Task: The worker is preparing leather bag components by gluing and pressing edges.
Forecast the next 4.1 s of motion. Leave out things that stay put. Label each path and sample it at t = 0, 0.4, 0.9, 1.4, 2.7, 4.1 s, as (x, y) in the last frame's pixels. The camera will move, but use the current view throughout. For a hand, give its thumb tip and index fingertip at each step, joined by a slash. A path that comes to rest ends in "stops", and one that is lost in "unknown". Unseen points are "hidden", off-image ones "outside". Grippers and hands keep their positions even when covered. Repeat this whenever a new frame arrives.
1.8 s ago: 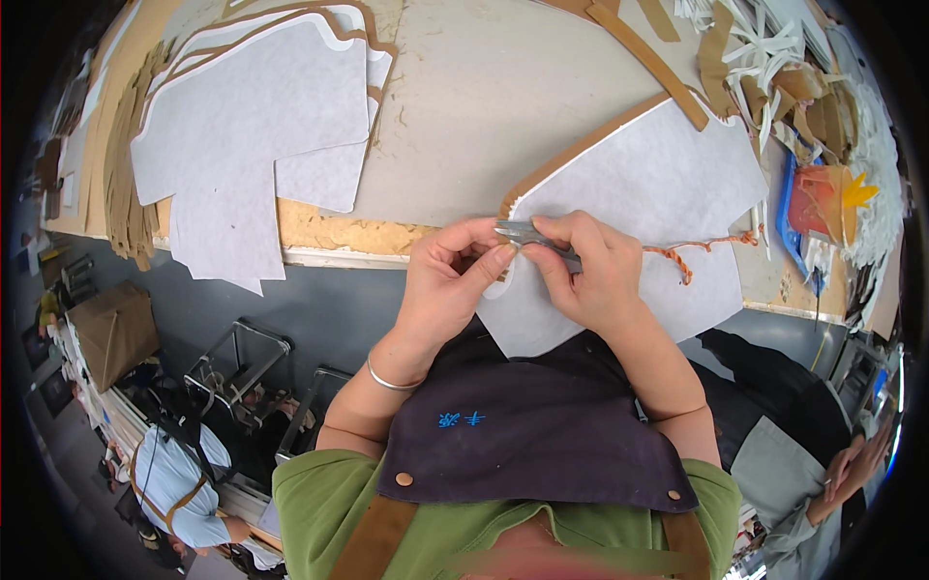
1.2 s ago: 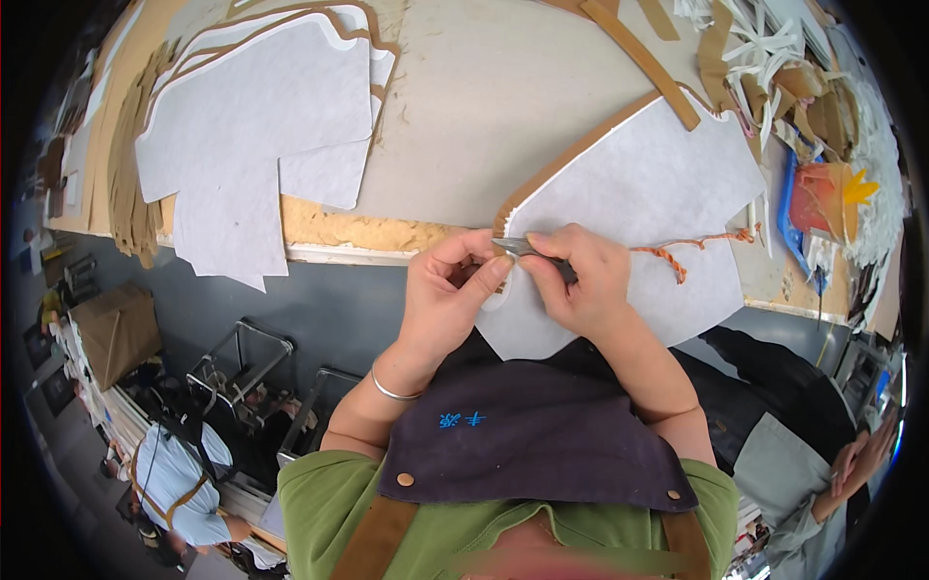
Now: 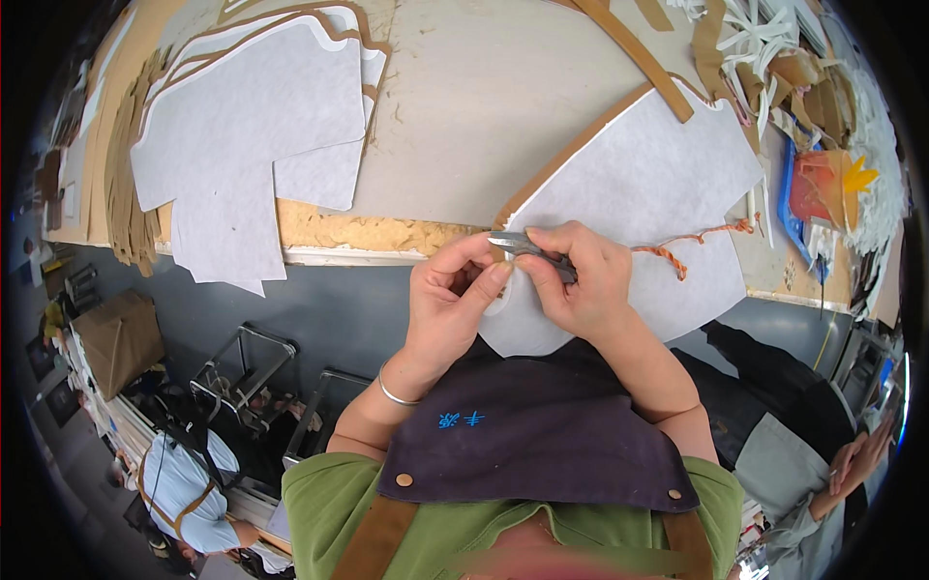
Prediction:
left hand: (505, 272)/(501, 240) (506, 272)/(504, 226) (508, 271)/(503, 222) (508, 275)/(505, 229) stops

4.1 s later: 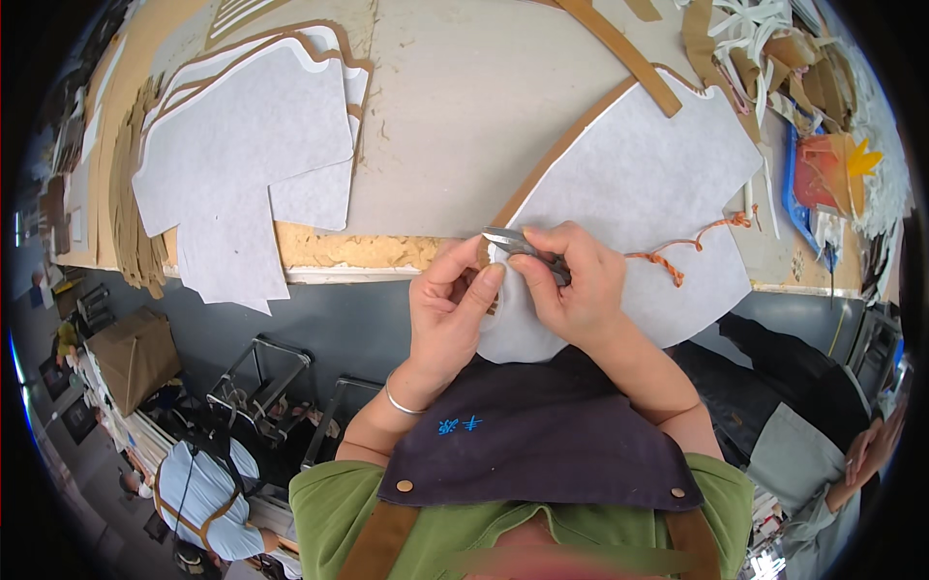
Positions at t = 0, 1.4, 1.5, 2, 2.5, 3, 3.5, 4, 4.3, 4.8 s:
brown leather panel with white backing: (633, 206) (660, 237) (658, 238) (659, 231) (662, 212) stops
metal thread snips with orange cord: (523, 246) hidden (860, 137) (645, 182) (598, 175) (598, 175) (595, 178) (596, 187) (603, 183) (595, 178)
left hand: (499, 273)/(500, 237) (620, 288)/(605, 235) (617, 300)/(603, 245) (565, 181)/(560, 158) (565, 189)/(567, 173) (569, 191)/(571, 174) (567, 195)/(572, 178) stops

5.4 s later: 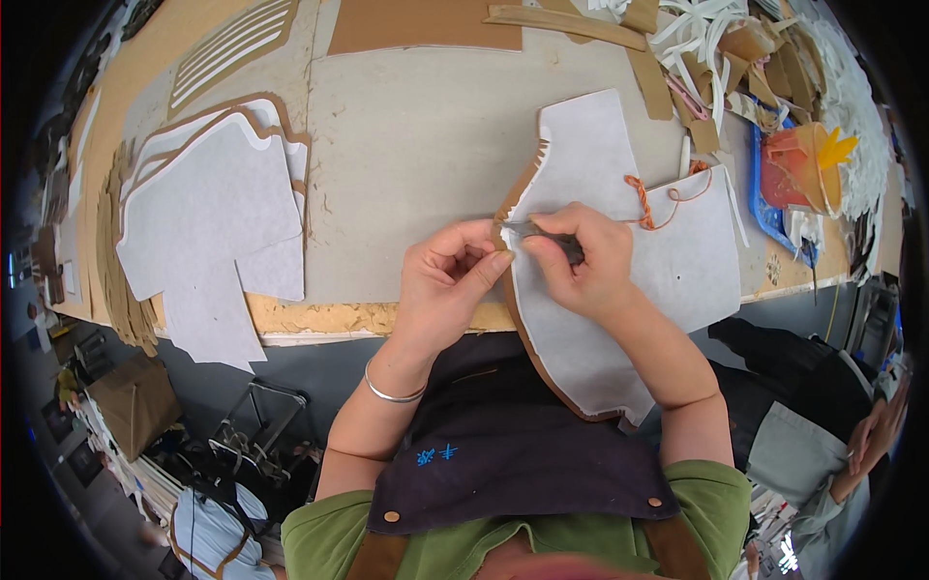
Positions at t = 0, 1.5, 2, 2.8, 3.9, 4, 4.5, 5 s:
brown leather panel with white backing: (610, 255) (613, 251) (613, 252) (613, 250) (614, 249) (614, 250) (619, 252) (384, 300)
metal thread snips with orange cord: (543, 233) (531, 231) (529, 234) (531, 234) (531, 223) (530, 224) (574, 220) (749, 134)
left hand: (508, 257)/(511, 231) (506, 254)/(506, 215) (506, 258)/(506, 219) (508, 262)/(506, 214) (504, 262)/(502, 209) (502, 263)/(499, 209) (509, 257)/(509, 208) (89, 380)/(80, 370)
right hand: (518, 243)/(540, 228) (514, 239)/(535, 224) (512, 240)/(535, 230) (509, 242)/(532, 225) (510, 232)/(534, 216) (509, 230)/(532, 216) (565, 220)/(578, 212) (732, 124)/(748, 106)

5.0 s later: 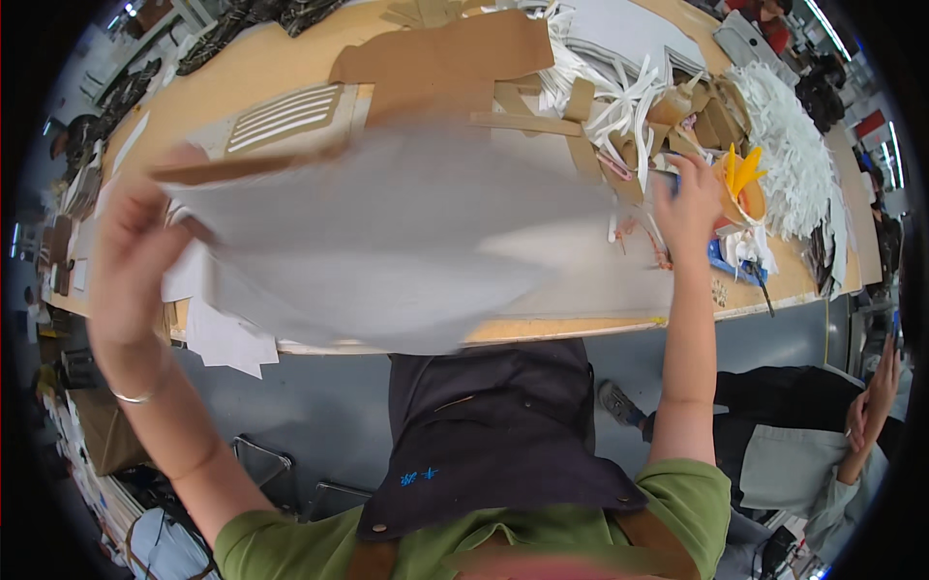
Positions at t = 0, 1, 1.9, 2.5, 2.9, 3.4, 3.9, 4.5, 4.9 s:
brown leather panel with white backing: (392, 239) (418, 287) (413, 283) stops
metal thread snips with orange cord: (668, 177) (658, 232) stops
flat wooden stick: (527, 123) (622, 228) (595, 209) (618, 261) (605, 258) (610, 241) (616, 234) (589, 223) (611, 227)
left hand: (191, 244)/(197, 227) (512, 323)/(531, 292) (508, 319)/(531, 287) (506, 321)/(532, 287) (506, 317)/(528, 284) (501, 318)/(528, 290) (494, 323)/(518, 299) (513, 312)/(532, 291) (513, 310)/(532, 287)
right hand: (654, 174)/(663, 155) (630, 200)/(621, 195) (598, 189)/(587, 224) (646, 229)/(617, 261) (614, 243)/(594, 267) (636, 206)/(610, 246) (632, 201)/(608, 241) (597, 210)/(582, 249) (591, 208)/(588, 240)

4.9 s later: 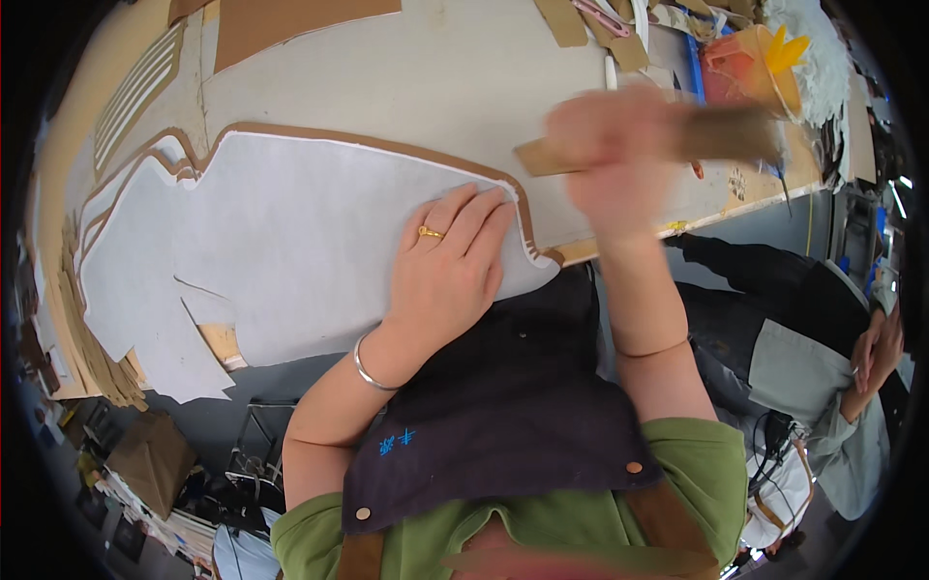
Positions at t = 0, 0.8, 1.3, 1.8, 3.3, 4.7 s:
brown leather panel with white backing: (343, 244) (340, 240) (342, 239) (343, 241) (335, 235) (481, 272)
flat wooden stick: (646, 142) (619, 173) (631, 139) (622, 177) (514, 50) (642, 109)
left hand: (486, 237)/(508, 203) (488, 237)/(504, 200) (486, 240)/(504, 205) (485, 235)/(507, 204) (484, 237)/(503, 204) (520, 243)/(536, 203)
right hand: (607, 106)/(595, 150) (599, 142)/(581, 176) (576, 120)/(563, 160) (591, 139)/(580, 181) (465, 73)/(480, 107) (641, 68)/(630, 127)

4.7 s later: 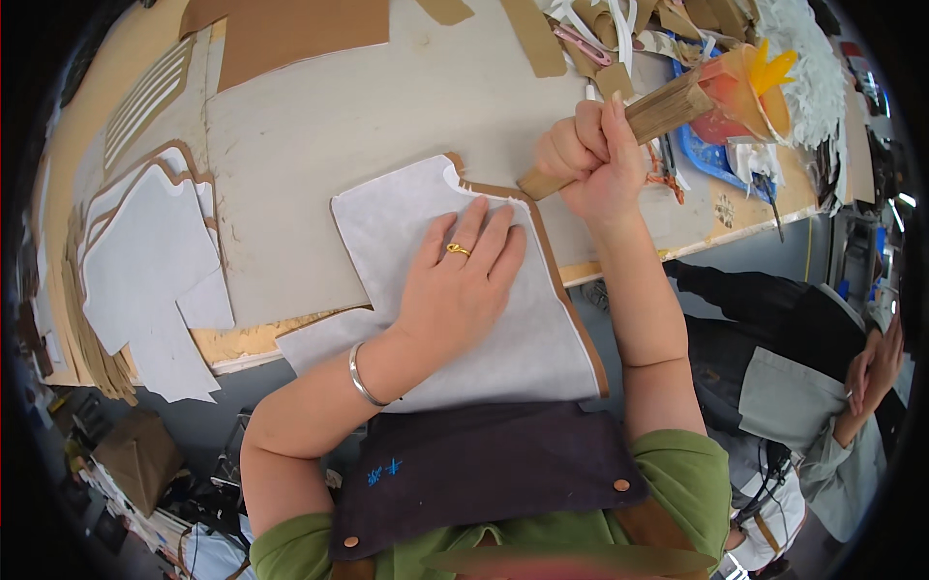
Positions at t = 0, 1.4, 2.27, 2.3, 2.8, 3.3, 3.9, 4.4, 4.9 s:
flat wooden stick: (617, 136) (636, 178) (598, 156) (599, 155) (645, 158) (641, 215) (596, 150) (609, 161) (614, 146)
left hand: (497, 270)/(513, 231) (492, 280)/(514, 232) (492, 275)/(514, 230) (492, 278)/(514, 232) (494, 275)/(517, 230) (494, 275)/(515, 232) (497, 267)/(516, 227) (430, 300)/(430, 262) (414, 307)/(404, 271)
right hand: (615, 94)/(605, 155) (621, 139)/(603, 194) (615, 156)/(595, 193) (585, 149)/(575, 188) (559, 135)/(564, 178) (623, 179)/(601, 216) (547, 132)/(556, 173) (576, 141)/(567, 186) (564, 128)/(556, 174)

